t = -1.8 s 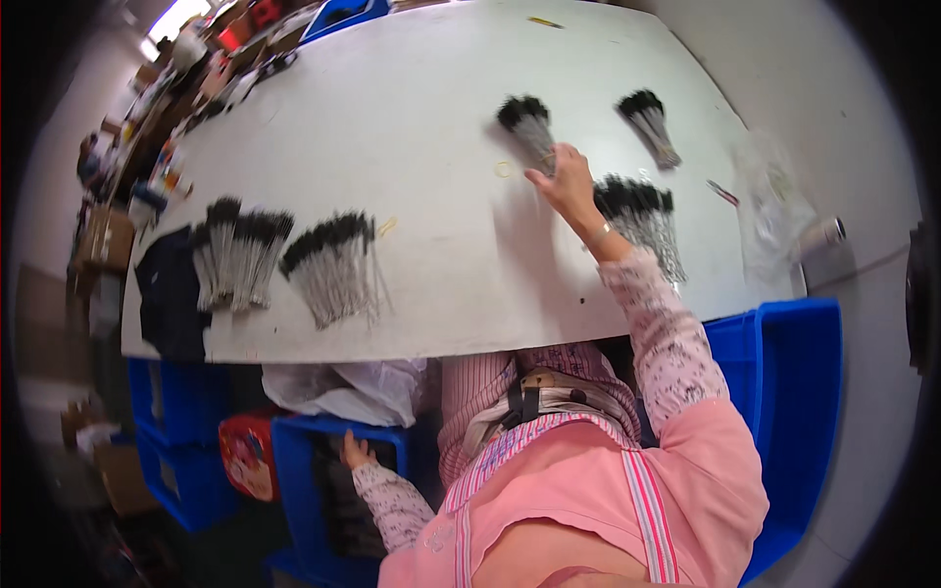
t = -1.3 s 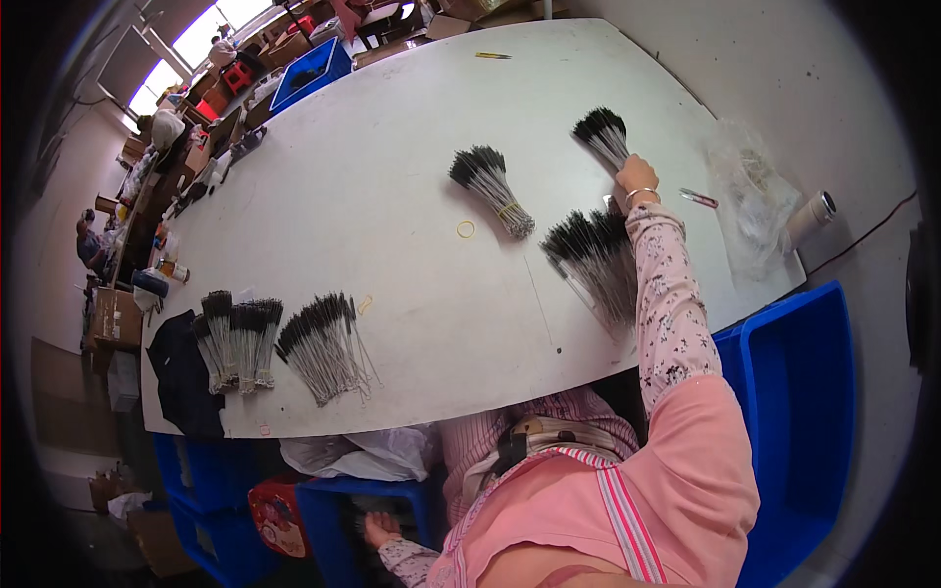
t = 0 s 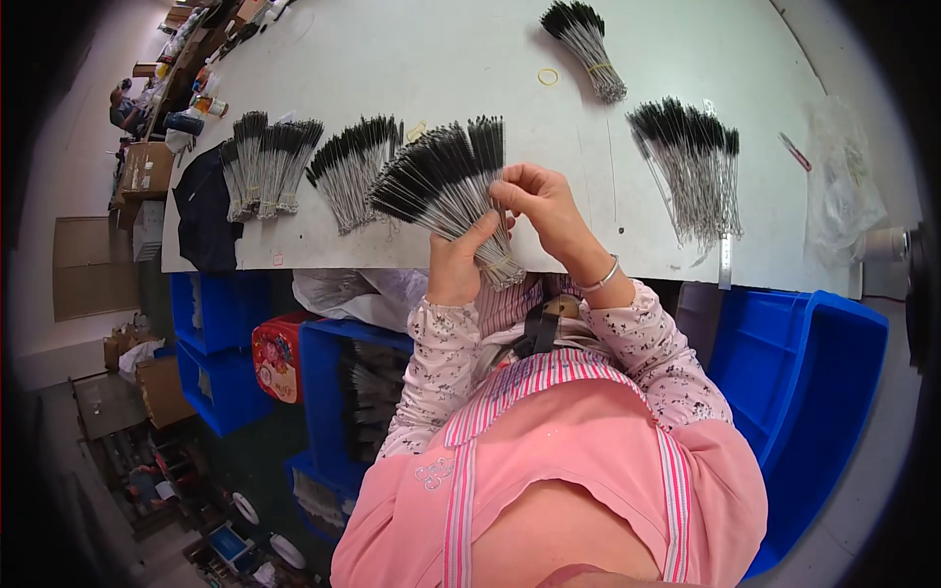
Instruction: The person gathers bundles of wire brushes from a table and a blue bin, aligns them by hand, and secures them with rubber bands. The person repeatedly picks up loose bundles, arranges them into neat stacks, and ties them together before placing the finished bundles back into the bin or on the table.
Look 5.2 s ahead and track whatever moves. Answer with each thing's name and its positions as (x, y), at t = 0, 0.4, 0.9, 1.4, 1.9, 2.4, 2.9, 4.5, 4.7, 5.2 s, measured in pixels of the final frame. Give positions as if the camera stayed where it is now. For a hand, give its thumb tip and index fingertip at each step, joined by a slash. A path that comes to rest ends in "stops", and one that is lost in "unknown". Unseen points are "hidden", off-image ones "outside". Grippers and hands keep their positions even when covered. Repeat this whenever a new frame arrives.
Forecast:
banded bundle of black wire brushes: (453, 194) (461, 199) (476, 200) (474, 199) (477, 199) (478, 202) (476, 205) (486, 205) stops
right hand: (497, 185)/(495, 185) (500, 177)/(497, 182) (503, 177)/(496, 174) (505, 185)/(501, 178) (517, 172)/(509, 174) (504, 185)/(503, 179) (502, 181)/(501, 180) (520, 181)/(517, 178) (508, 181)/(508, 174) (518, 179)/(516, 172)

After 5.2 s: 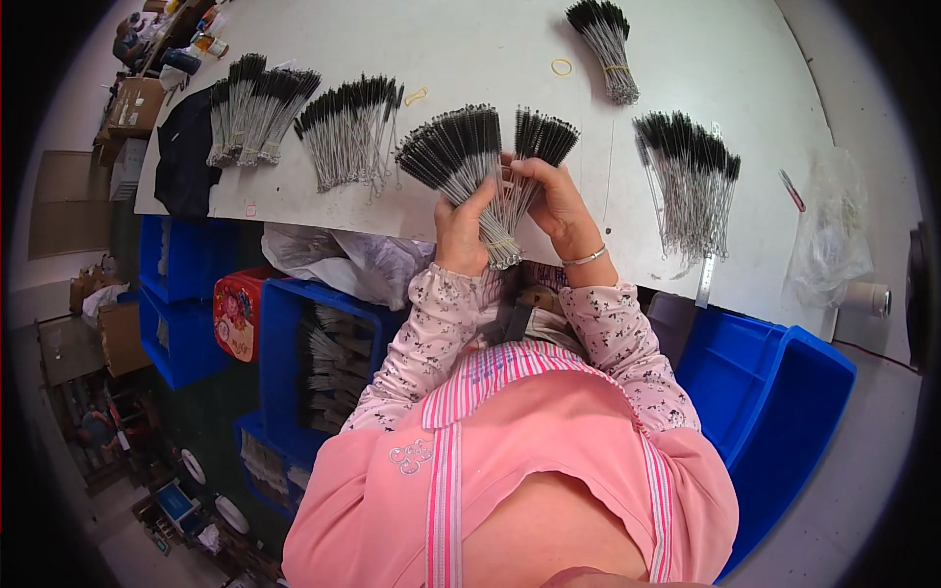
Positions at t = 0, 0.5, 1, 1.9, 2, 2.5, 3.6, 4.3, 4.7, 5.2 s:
left hand: (490, 182)/(487, 166) (487, 188)/(488, 176) (491, 186)/(490, 175) (487, 191)/(485, 176) (486, 187)/(485, 174) (487, 184)/(482, 161) (483, 188)/(472, 169) (480, 190)/(473, 168) (489, 187)/(476, 169) (472, 186)/(462, 173)
right hand: (515, 162)/(514, 155) (514, 163)/(511, 158) (521, 167)/(508, 157) (534, 159)/(511, 153) (533, 159)/(508, 154) (540, 160)/(512, 148) (543, 162)/(510, 147) (546, 156)/(519, 144) (540, 165)/(514, 149) (554, 157)/(519, 145)

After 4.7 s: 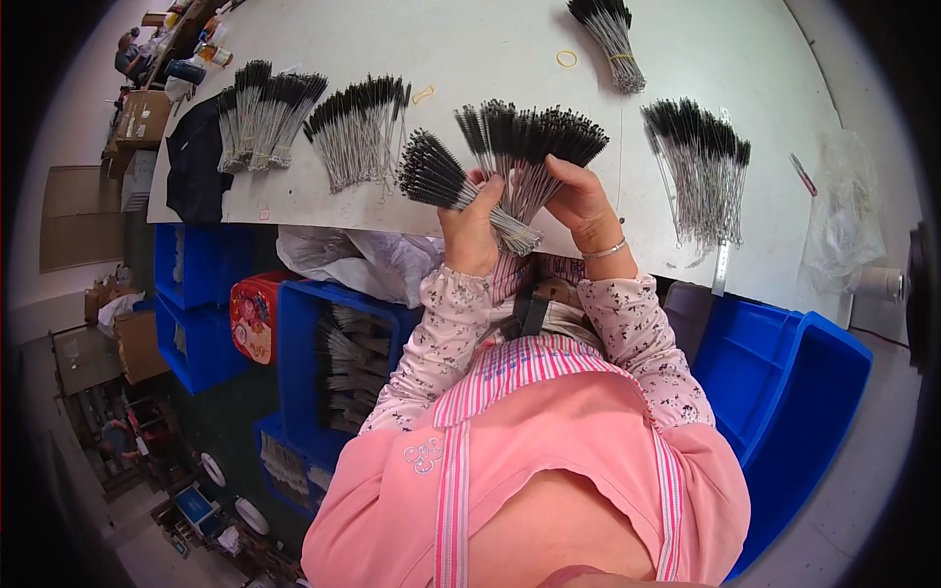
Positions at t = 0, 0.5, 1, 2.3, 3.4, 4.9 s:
banded bundle of black wire brushes: (506, 169) (503, 173) (524, 161) (467, 166) (493, 166) (484, 50)
left hand: (500, 181)/(486, 163) (483, 180)/(473, 168) (496, 175)/(490, 146) (490, 182)/(469, 158) (503, 195)/(489, 161) (503, 102)/(472, 68)
right hand: (549, 157)/(523, 141) (563, 148)/(528, 138) (572, 130)/(541, 118) (516, 139)/(506, 148) (506, 163)/(503, 148) (609, 63)/(629, 62)

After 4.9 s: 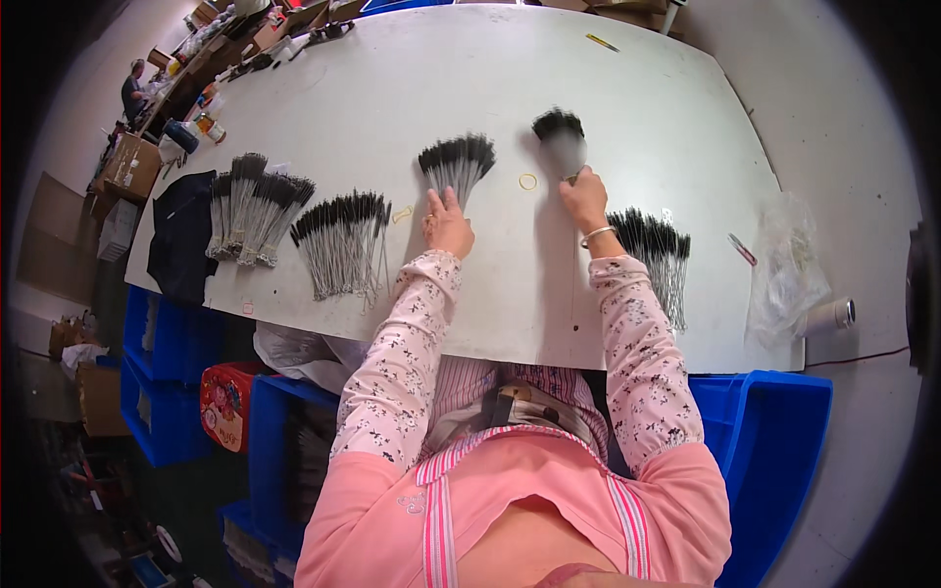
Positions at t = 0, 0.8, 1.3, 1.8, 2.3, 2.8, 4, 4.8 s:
thick banded bundle of black wire brushes: (565, 147) (488, 265) (479, 296) (470, 301) (470, 304) (474, 309) stops
left hand: (469, 222)/(443, 189) (499, 285)/(501, 259) (490, 307)/(482, 278) (475, 304)/(474, 281) (471, 311)/(472, 289) (465, 303)/(469, 288) stops
right hand: (562, 180)/(579, 177) (516, 277)/(526, 251) (500, 279)/(497, 279) (498, 279)/(492, 281) (499, 284)/(491, 277) (492, 285)/(484, 279) (500, 288)/(489, 278) (522, 283)/(499, 278)

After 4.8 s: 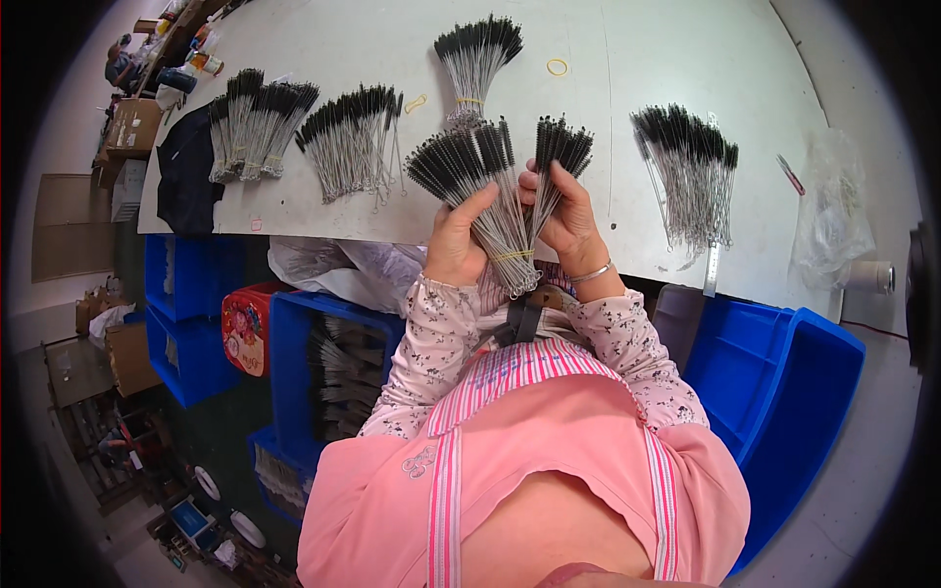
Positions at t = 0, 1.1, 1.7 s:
thick banded bundle of black wire brushes: (500, 197) (506, 193) (516, 185)
left hand: (485, 189)/(493, 177) (508, 189)/(502, 167) (506, 178)/(491, 156)
right hand: (555, 172)/(527, 165) (566, 171)/(551, 170) (531, 175)/(521, 161)

